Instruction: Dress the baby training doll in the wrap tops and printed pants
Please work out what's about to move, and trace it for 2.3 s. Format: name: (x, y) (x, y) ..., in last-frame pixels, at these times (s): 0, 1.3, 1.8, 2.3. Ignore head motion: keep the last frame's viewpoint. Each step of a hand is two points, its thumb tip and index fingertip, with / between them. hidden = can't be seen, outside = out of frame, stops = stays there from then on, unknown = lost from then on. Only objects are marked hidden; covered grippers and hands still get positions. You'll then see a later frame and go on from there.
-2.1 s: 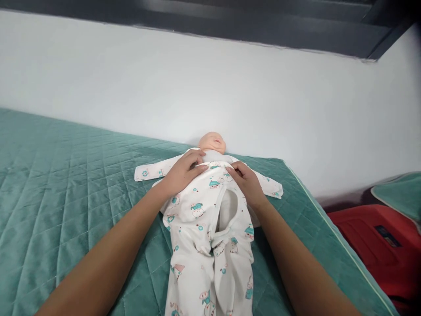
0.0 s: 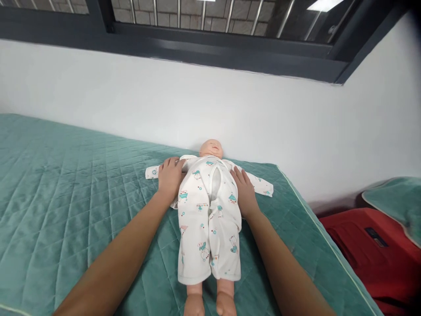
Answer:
left hand: (181, 170)/(186, 162) (184, 210)/(194, 195) (192, 219)/(201, 206) (179, 211)/(182, 216)
right hand: (231, 187)/(230, 171) (230, 216)/(220, 199) (230, 223)/(220, 216) (235, 230)/(224, 223)

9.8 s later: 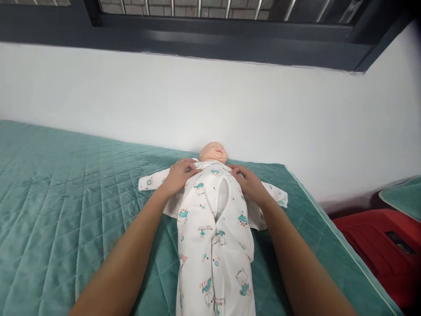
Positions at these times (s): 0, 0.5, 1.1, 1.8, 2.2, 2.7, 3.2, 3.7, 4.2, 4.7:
white printed baby pants: (214, 237) (213, 236) (212, 243) (215, 229) (213, 237) (213, 237) (213, 237) (213, 237) (212, 232) (214, 247)
white printed baby top: (213, 184) (213, 184) (213, 184) (213, 184) (213, 184) (211, 191) (211, 193) (209, 198) stops
left hand: (200, 169)/(195, 174) (193, 165)/(193, 166) (172, 224)/(180, 214) (197, 224)/(201, 214) (185, 230)/(192, 228) (157, 224)/(171, 214) (152, 230)/(162, 221) outside/(181, 298) outside outside
right hand: (231, 172)/(233, 178) (231, 168)/(231, 171) (251, 242)/(245, 220) (245, 239)/(231, 232) (260, 250)/(247, 247) (258, 258)/(245, 256) (262, 258)/(249, 252) outside outside outside

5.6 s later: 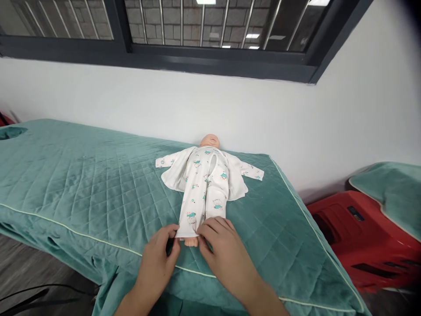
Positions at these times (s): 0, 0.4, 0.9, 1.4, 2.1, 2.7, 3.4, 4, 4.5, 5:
left hand: (176, 238)/(179, 227) (204, 226)/(211, 219) (212, 221)/(216, 220) (208, 234)/(214, 232) (183, 233)/(188, 234) (165, 217)/(171, 208) (176, 190)/(180, 191) (164, 182)/(167, 176) (160, 172)/(160, 174) (158, 170)/(157, 173)
right hand: (201, 237)/(198, 242) (227, 234)/(223, 222) (231, 234)/(224, 234) (230, 248)/(224, 247) (205, 233)/(198, 225) (233, 218)/(231, 208) (236, 199)/(229, 202) (251, 194)/(249, 188) (243, 185)/(247, 190) (251, 173)/(250, 171)

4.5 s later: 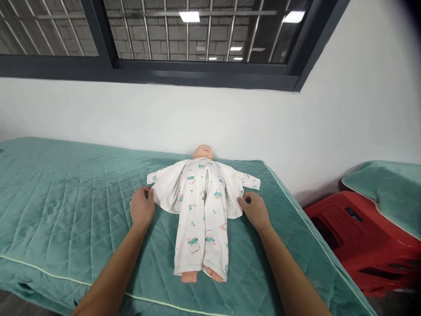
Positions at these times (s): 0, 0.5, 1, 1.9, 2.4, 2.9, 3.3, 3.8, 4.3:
left hand: (151, 190)/(152, 192) (149, 188)/(148, 191) (149, 188)/(149, 191) (201, 158)/(201, 160) (204, 153)/(205, 155) (202, 155)/(204, 157) (201, 156)/(203, 157) (205, 159)/(207, 155) (202, 161)/(207, 155)
right hand: (240, 197)/(244, 201) (247, 185)/(245, 182) (222, 184)/(216, 182) (206, 160)/(211, 163) (210, 161)/(210, 163) (207, 157)/(206, 155) (204, 159)/(203, 157) (203, 164)/(204, 160) (203, 165)/(205, 159)

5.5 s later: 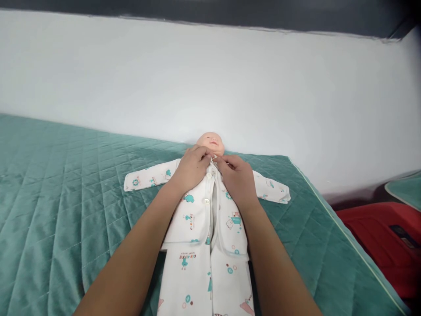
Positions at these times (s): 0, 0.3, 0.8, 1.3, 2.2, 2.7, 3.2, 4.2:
right hand: (219, 158)/(213, 163) (218, 160)/(212, 161) (217, 161)/(209, 157) (228, 165)/(213, 163) (220, 170)/(207, 158) (221, 167)/(211, 157) stops

